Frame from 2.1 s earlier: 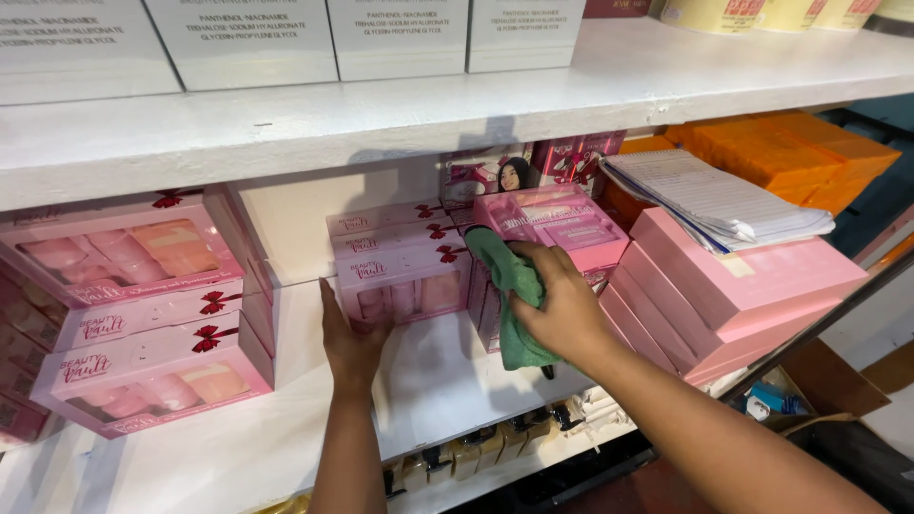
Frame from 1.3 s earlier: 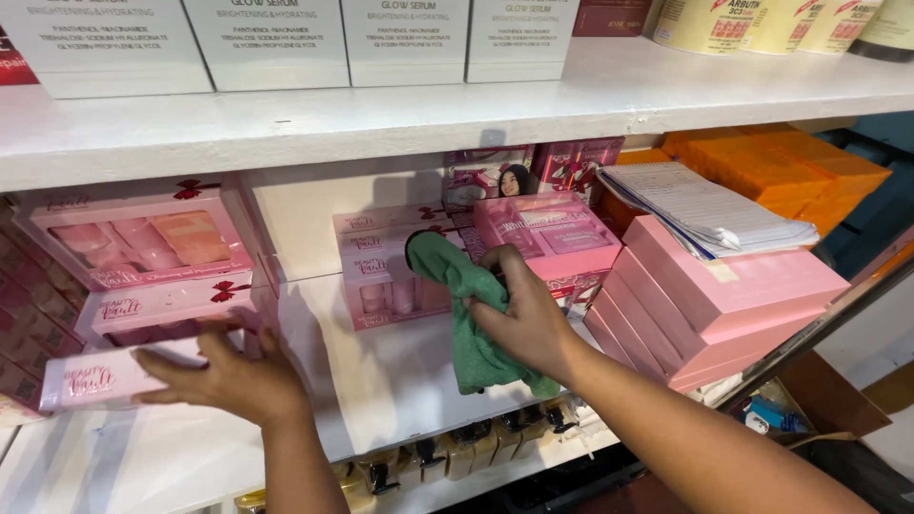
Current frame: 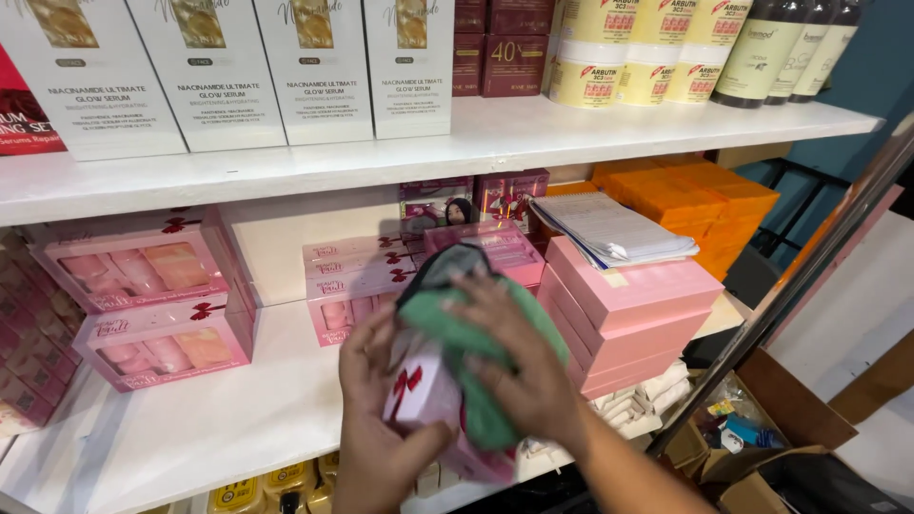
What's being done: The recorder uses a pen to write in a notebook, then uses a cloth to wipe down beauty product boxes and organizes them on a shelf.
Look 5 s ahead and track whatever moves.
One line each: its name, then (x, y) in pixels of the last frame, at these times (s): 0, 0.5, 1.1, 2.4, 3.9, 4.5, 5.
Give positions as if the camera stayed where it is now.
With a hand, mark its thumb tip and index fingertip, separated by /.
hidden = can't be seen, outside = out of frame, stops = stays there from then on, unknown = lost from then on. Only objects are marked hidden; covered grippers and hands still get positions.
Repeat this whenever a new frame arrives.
green cloth: (478, 336) (546, 305) (594, 355) (493, 332) (539, 291) (536, 307) (511, 335)
pink Beauty gift box with window: (443, 400) (483, 378) (494, 333) (440, 355) (465, 317) (448, 322) (468, 270)
left hand: (444, 419)/(384, 310) (463, 422)/(396, 260) (420, 319)/(400, 287) (433, 383)/(450, 346) (446, 339)/(414, 293) (431, 342)/(405, 295) (426, 304)/(396, 286)
right hand: (468, 362)/(447, 303) (531, 296)/(535, 246) (572, 347)/(591, 295) (492, 326)/(491, 280) (531, 284)/(555, 243) (532, 276)/(531, 259) (500, 325)/(506, 298)

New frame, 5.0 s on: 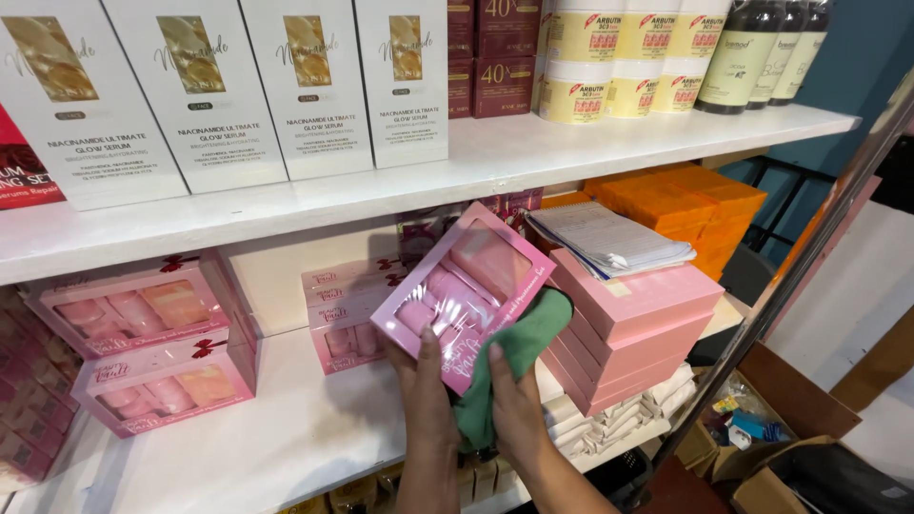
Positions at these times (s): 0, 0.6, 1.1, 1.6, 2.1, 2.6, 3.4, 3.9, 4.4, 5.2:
green cloth: (511, 357) (549, 333) (531, 366) (488, 333) (461, 312) (456, 312) (439, 321) (374, 375) (349, 371) (367, 421)
pink Beauty gift box with window: (463, 294) (448, 311) (430, 333) (349, 285) (336, 269) (349, 265) (330, 264) stops
pink Beauty gift box with window: (163, 385) (163, 385) (163, 385) (163, 385) (163, 385) (163, 385) (163, 385) (135, 402) (127, 406) (250, 414)
left hand: (423, 332)/(391, 315) (391, 327)/(375, 320) (412, 347)/(370, 322) (346, 314)/(288, 297) (330, 281)/(274, 264) (299, 251)/(278, 260) (285, 322)/(227, 300) (243, 359)/(202, 367) (220, 370)/(198, 358) (308, 398)/(284, 384)
right hand: (499, 348)/(503, 319) (544, 324)/(548, 301) (509, 365)/(528, 318) (475, 320)/(487, 294) (453, 305)/(462, 284) (453, 310)/(458, 283) (424, 320)/(438, 280) (372, 369)/(373, 326) (343, 364)/(340, 314) (338, 463)/(324, 369)

